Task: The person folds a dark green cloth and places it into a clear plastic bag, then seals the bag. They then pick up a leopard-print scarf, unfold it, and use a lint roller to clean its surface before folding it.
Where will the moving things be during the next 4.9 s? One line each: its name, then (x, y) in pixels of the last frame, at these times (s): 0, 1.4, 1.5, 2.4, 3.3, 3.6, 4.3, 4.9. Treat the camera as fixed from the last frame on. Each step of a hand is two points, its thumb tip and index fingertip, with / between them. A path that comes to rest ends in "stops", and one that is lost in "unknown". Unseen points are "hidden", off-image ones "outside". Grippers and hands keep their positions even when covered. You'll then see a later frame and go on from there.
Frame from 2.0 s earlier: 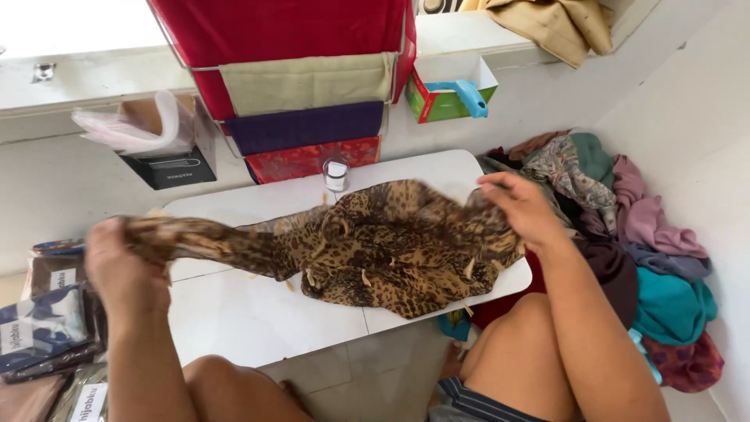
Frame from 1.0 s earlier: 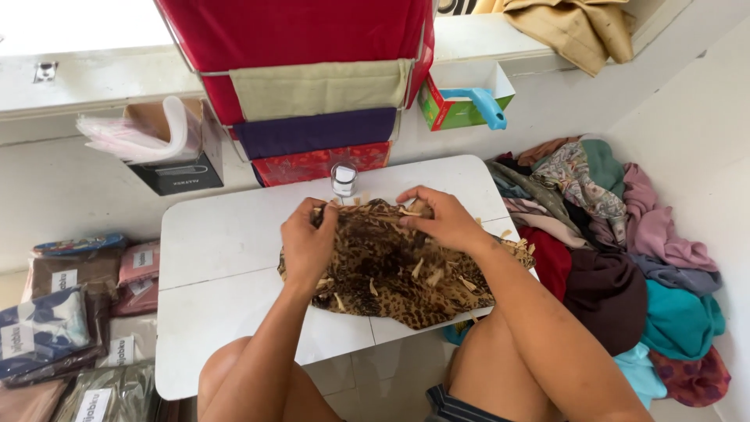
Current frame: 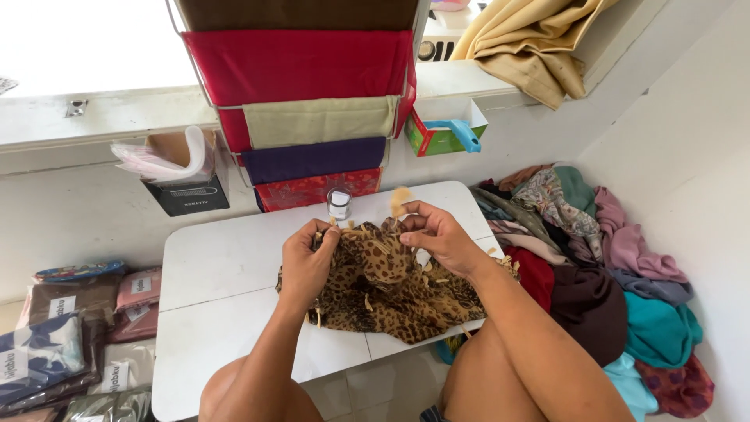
leopard-print scarf with tassels: (387, 284) (389, 274) (387, 275) (388, 281) (396, 280) (393, 289) (389, 289) (384, 252)
left hand: (335, 229)/(341, 243) (361, 225)/(364, 239) (362, 225)/(363, 239) (346, 227)/(350, 243) (330, 237)/(341, 252) (332, 246)/(339, 269) (337, 256)/(340, 251) (272, 336)/(282, 315)
right hand: (402, 240)/(396, 210) (397, 240)/(397, 235) (398, 235)/(397, 234) (417, 242)/(422, 251) (421, 218)/(427, 209) (378, 247)/(381, 226) (376, 221)/(348, 212) (344, 310)/(337, 309)

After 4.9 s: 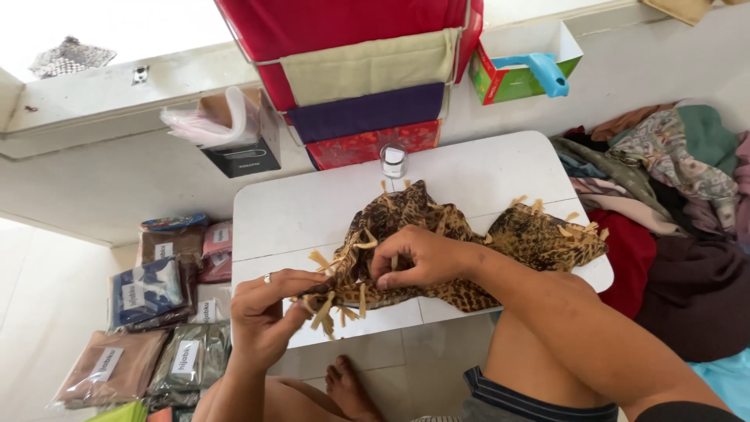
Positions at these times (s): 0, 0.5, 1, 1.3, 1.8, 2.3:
leopard-print scarf with tassels: (428, 225) (355, 274) (329, 242) (326, 201) (426, 242) (427, 286)
left hand: (309, 307)/(317, 288) (97, 314)/(93, 297) (56, 220)/(65, 206) outside/(1, 167) (268, 185)/(287, 183) (409, 214)/(414, 200)
right hand: (383, 283)/(377, 281) (395, 307)/(412, 276) (512, 133)/(519, 117) (634, 91)/(636, 69) (674, 106)/(685, 74) (422, 219)/(418, 210)

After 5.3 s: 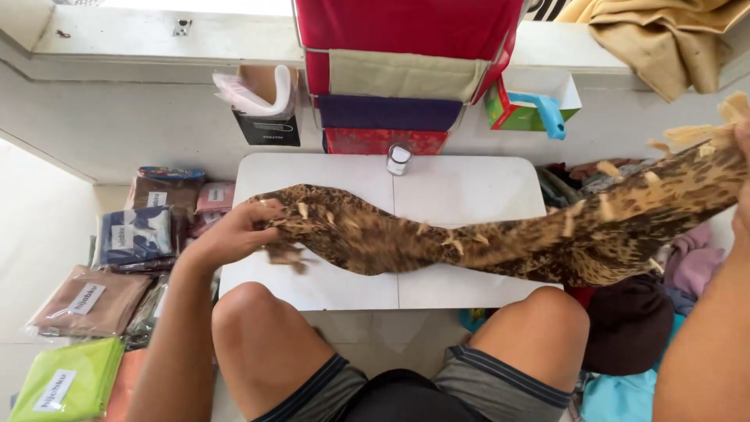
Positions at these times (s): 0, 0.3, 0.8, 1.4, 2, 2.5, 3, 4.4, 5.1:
leopard-print scarf with tassels: (451, 244) (417, 241) (393, 261) (385, 252) (396, 249) (404, 245) (390, 260) (398, 248) (391, 252)
left hand: (276, 237)/(289, 233) (317, 228)/(339, 235) (379, 274)/(375, 302) (356, 295)/(343, 294) (361, 284)/(346, 236) (383, 305)/(372, 257) (365, 307)/(359, 267) (348, 289)/(337, 252) (372, 303)/(373, 313)
right hand: (743, 131)/(731, 127) (553, 210)/(547, 196) (393, 278)/(391, 253) (421, 268)/(416, 269) (414, 270)/(408, 245) (375, 293)/(370, 272) (383, 286)/(376, 281) (377, 291)/(381, 286) (379, 295)/(383, 289)

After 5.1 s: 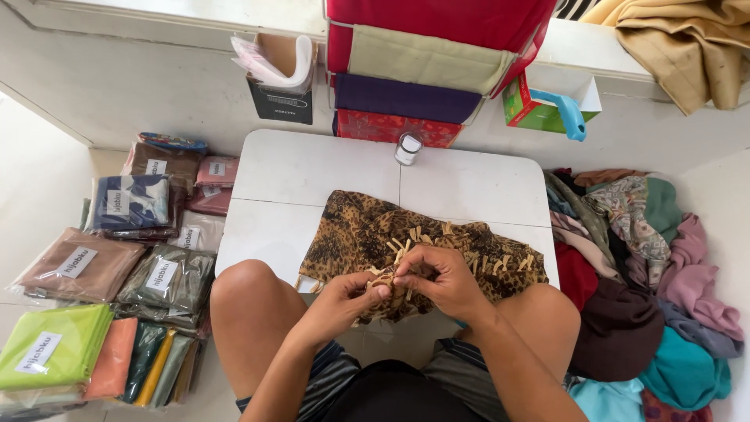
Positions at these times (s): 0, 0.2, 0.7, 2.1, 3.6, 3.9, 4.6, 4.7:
leopard-print scarf with tassels: (410, 240) (409, 239) (408, 238) (405, 239) (430, 196) (416, 218) (428, 254) (418, 259)
left hand: (387, 290)/(387, 301) (383, 292)/(390, 280) (367, 262)/(369, 259) (435, 287)/(434, 285) (110, 173)/(116, 167) (103, 204)/(109, 204) (277, 200)/(279, 204) (319, 219)/(315, 222)
right hand: (396, 283)/(401, 278) (396, 290)/(401, 285) (396, 276)/(396, 274) (470, 276)/(456, 234) outside (741, 260)/(734, 252) (627, 221)/(628, 213) (576, 227)/(580, 223)

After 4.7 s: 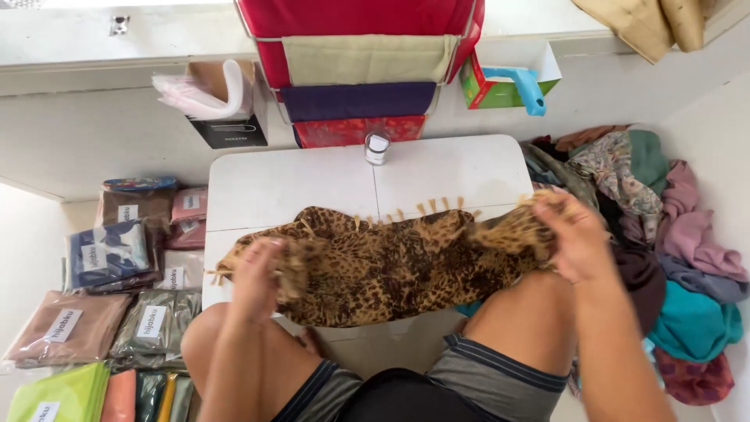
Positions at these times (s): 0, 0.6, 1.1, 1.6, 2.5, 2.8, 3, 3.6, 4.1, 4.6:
leopard-print scarf with tassels: (387, 267) (379, 260) (371, 263) (365, 262) (369, 261) (338, 303) (323, 299) (376, 171) (361, 194) (352, 227)
left hand: (281, 243)/(278, 247) (343, 285)/(346, 284) (357, 300)/(355, 297) (354, 306)/(350, 303) (318, 345)/(321, 338) (216, 358)/(203, 349) (85, 341)/(90, 323) (3, 70)/(29, 59) (40, 116)/(60, 111) (33, 165)/(47, 159)
right hand: (541, 209)/(544, 204) (382, 281)/(383, 269) (372, 299)/(379, 259) (355, 318)/(382, 265) (353, 281)/(356, 301) (375, 270)/(414, 284) (405, 230)/(437, 246) (609, 146)/(639, 126) (590, 241)/(619, 227) (520, 257)/(533, 239)

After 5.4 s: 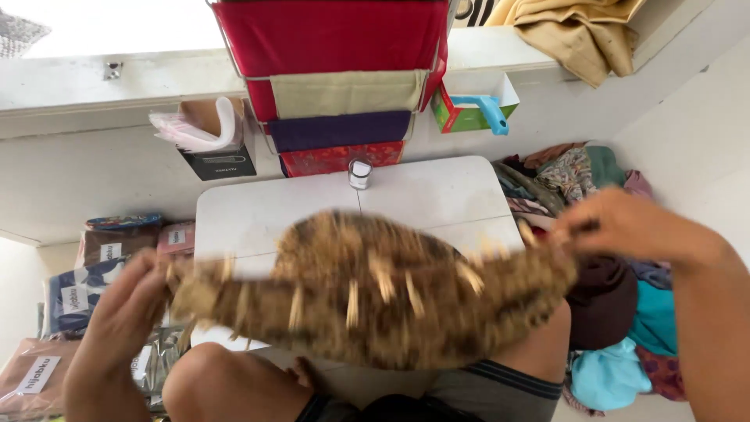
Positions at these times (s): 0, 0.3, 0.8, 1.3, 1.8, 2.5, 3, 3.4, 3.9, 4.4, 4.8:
leopard-print scarf with tassels: (369, 293) (356, 231) (335, 159) (359, 255) (364, 257) (365, 256) (364, 257) (364, 248) (366, 244) (370, 250) (372, 302)
left hand: (164, 277)/(181, 282) (130, 133)/(141, 136) (80, 183)/(82, 183) (179, 327)/(189, 338) (226, 289)/(227, 304) (247, 200)/(246, 204) (254, 206)/(244, 203) (279, 264)/(276, 251) (268, 294)/(271, 285) (205, 290)/(217, 280) (231, 258)/(234, 248)
right hand: (566, 248)/(557, 251) (544, 109)/(535, 94) (564, 150)/(556, 131) (532, 315)/(524, 308) (505, 281)/(502, 277) (456, 203)/(455, 198) (449, 202)/(449, 191) (438, 274)/(442, 258) (471, 281)/(467, 277) (540, 244)/(526, 234) (498, 220)/(490, 217)

